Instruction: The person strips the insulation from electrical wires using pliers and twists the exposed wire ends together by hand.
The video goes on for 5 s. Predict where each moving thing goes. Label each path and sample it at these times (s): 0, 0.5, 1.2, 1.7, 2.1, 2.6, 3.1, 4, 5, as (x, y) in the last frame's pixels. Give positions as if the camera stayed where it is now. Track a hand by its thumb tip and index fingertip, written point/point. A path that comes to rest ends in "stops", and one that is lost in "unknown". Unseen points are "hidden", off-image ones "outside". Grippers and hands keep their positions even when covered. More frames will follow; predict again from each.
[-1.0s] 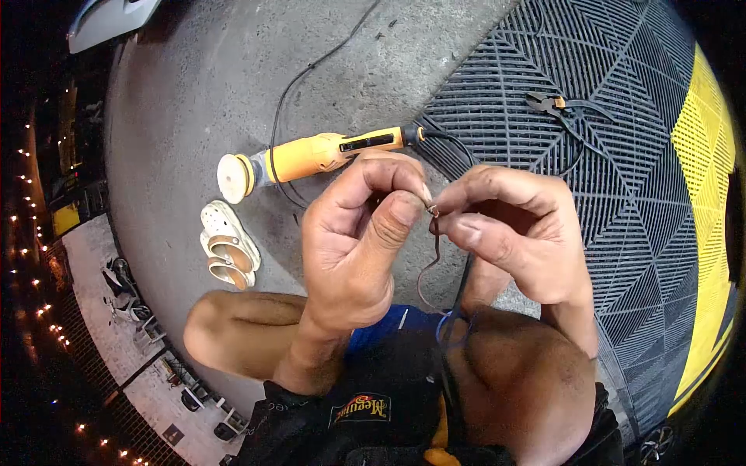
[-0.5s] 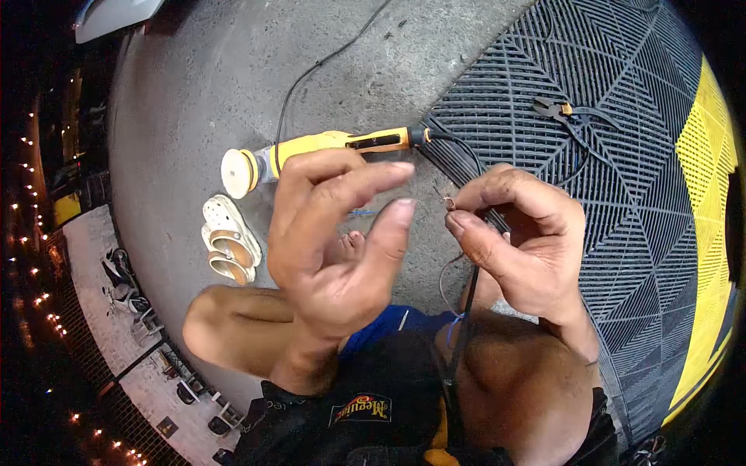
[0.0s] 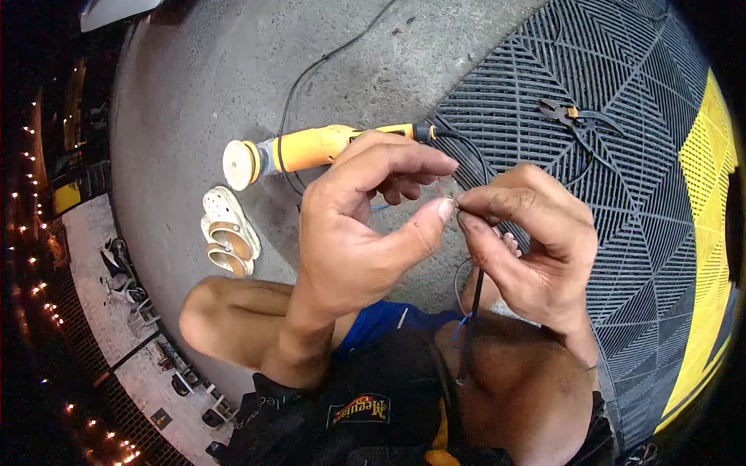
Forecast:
black power cord with brown and blue wires: (458, 207) (438, 211) (438, 210) (443, 202) (475, 198) (446, 230) (432, 247) (446, 261) (488, 224)
left hand: (434, 205)/(439, 185) (416, 208)/(420, 201) (418, 203)/(414, 185) (383, 169)/(394, 152) (389, 185)/(385, 123) (418, 240)/(412, 218) (416, 269)/(408, 252) (433, 284)/(420, 274) (383, 217)/(387, 197)
right hand: (472, 221)/(471, 202) (449, 231)/(449, 215) (444, 232)/(448, 228) (449, 222)/(452, 221) (486, 217)/(473, 223) (456, 237)/(442, 233) (440, 253)/(430, 263) (452, 257)/(450, 290) (494, 234)/(489, 239)

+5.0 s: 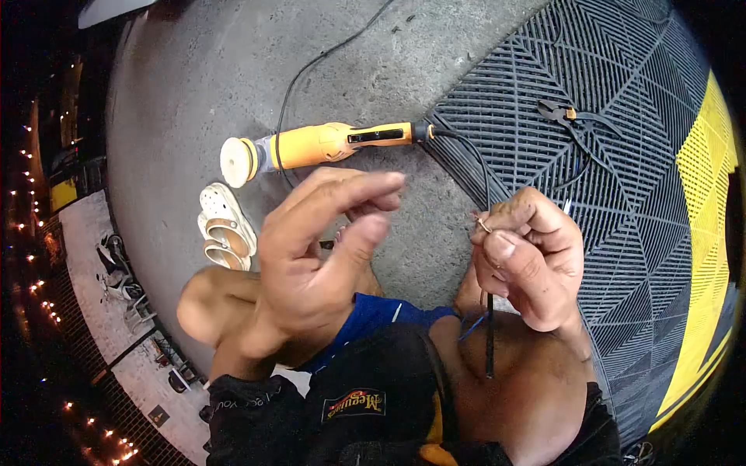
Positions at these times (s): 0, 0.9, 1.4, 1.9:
black power cord with brown and blue wires: (486, 228) (457, 225) (453, 216) (463, 225)
left hand: (383, 220)/(387, 200) (447, 225)/(446, 209) (435, 215)/(445, 198) (456, 217)/(460, 212)
right hand: (493, 238)/(487, 243) (459, 243)/(465, 233) (462, 224)/(451, 229) (474, 231)/(464, 201)

